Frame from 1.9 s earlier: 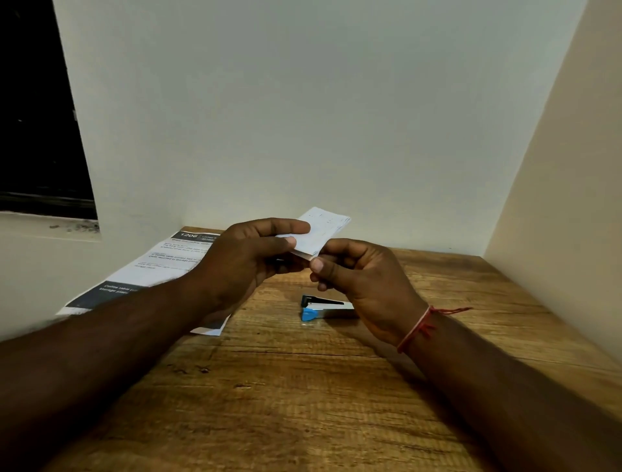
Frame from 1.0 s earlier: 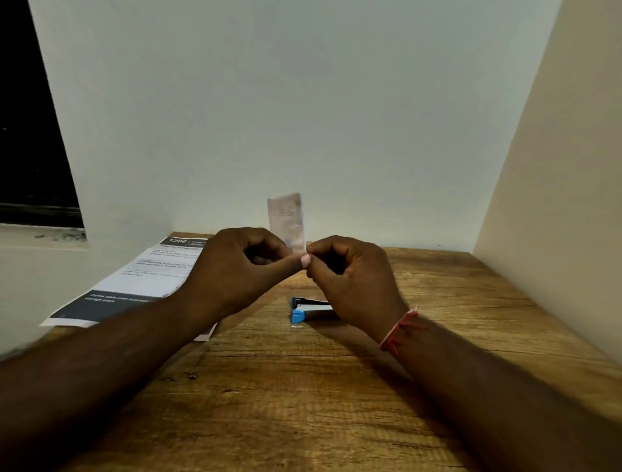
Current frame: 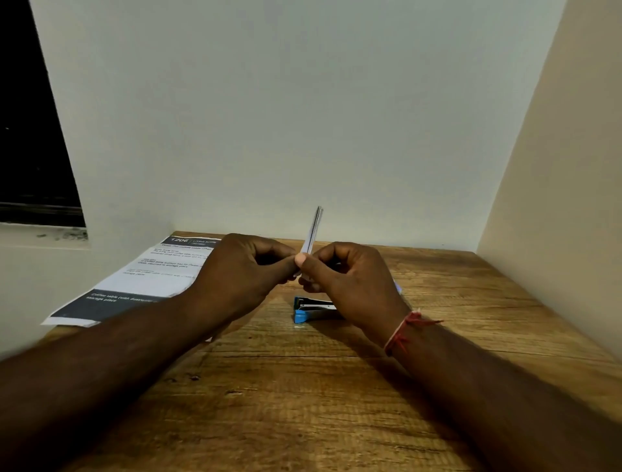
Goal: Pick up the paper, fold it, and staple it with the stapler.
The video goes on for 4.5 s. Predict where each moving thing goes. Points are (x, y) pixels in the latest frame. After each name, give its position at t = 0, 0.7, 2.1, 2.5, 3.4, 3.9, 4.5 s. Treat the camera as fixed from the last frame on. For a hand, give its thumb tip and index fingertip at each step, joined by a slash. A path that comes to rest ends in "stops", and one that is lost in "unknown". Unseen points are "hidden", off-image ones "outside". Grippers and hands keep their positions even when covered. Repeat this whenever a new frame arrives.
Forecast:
small folded white paper: (310, 239) (307, 237) (306, 245) (301, 237) (312, 237) (306, 237) (324, 251)
left hand: (299, 256)/(302, 260) (298, 255)/(300, 256) (295, 245)/(296, 245) (283, 250)/(280, 224) (282, 242)/(287, 215) (280, 247)/(278, 222) (286, 244)/(291, 233)
right hand: (304, 255)/(306, 267) (309, 256)/(307, 265) (317, 253)/(313, 261) (319, 253)/(311, 257) (315, 258)/(327, 231) (306, 260)/(321, 222) (304, 261)/(312, 248)

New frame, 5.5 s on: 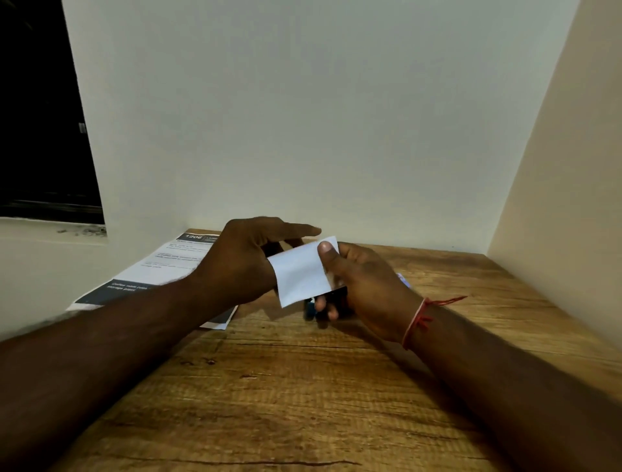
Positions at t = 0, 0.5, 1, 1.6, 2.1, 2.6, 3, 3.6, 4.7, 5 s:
small folded white paper: (305, 272) (299, 263) (302, 259) (324, 241) (336, 244) (319, 237) (320, 236) (317, 236) (317, 237) (317, 230)
left hand: (300, 265)/(310, 237) (289, 265)/(298, 246) (285, 262)/(295, 251) (286, 236)/(280, 229) (309, 243)/(314, 258) (292, 234)/(279, 249) (296, 244)/(301, 226) (295, 253)/(294, 230) (296, 261)/(305, 231) (294, 236)/(303, 228)
right hand: (323, 242)/(305, 263) (319, 249)/(324, 239) (316, 257)/(307, 263) (348, 228)/(342, 239) (352, 229)/(347, 237) (355, 219)/(348, 238) (350, 230)/(353, 225) (336, 253)/(337, 234) (348, 243)/(331, 247) (341, 249)/(328, 238)

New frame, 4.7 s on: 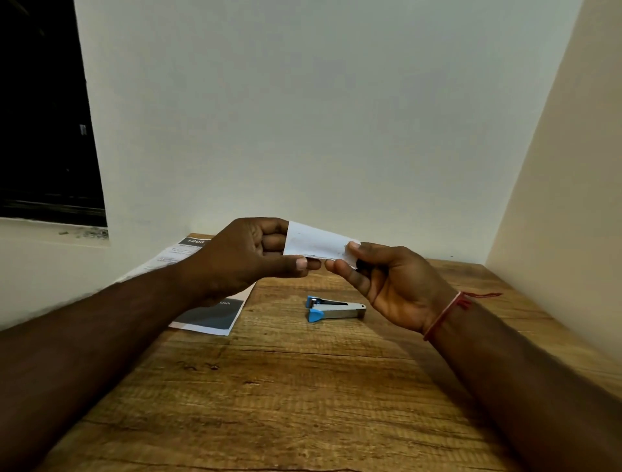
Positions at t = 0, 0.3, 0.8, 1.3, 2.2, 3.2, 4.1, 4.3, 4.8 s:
small folded white paper: (322, 244) (322, 237) (327, 233) (324, 234) (333, 236) (317, 241) (297, 238) (312, 244) (318, 259)
left hand: (300, 267)/(309, 237) (298, 242)/(307, 234) (300, 233)/(295, 245) (304, 233)/(307, 237) (317, 227)/(318, 243) (251, 180)/(308, 228) (284, 245)/(278, 239) (296, 256)/(278, 231) (307, 258)/(305, 243)
right hand: (353, 250)/(334, 254) (345, 256)/(332, 245) (344, 243)/(340, 238) (350, 235)/(339, 240) (376, 209)/(342, 235) (393, 201)/(331, 239) (356, 229)/(354, 239) (335, 248)/(333, 249) (327, 267)/(323, 254)

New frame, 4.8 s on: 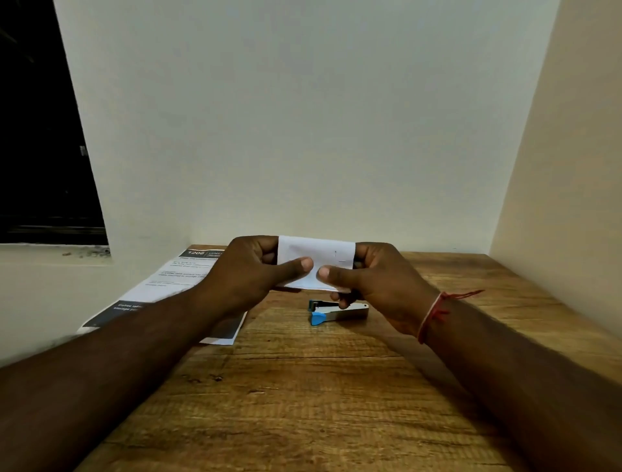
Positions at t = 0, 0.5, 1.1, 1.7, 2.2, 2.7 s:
small folded white paper: (316, 264) (312, 261) (320, 290) (258, 276) (258, 292) (238, 280)
blue and silver stapler: (338, 312) (338, 312) (338, 312) (333, 313) (369, 291) (386, 286)
left hand: (304, 264)/(302, 249) (297, 237)/(301, 257) (303, 268)/(307, 273) (247, 263)/(244, 249) (252, 273)/(258, 263) (218, 265)/(229, 255)
right hand: (324, 271)/(320, 259) (332, 242)/(322, 263) (333, 250)/(330, 272) (318, 310)/(326, 289) (351, 291)/(363, 259) (373, 290)/(384, 262)

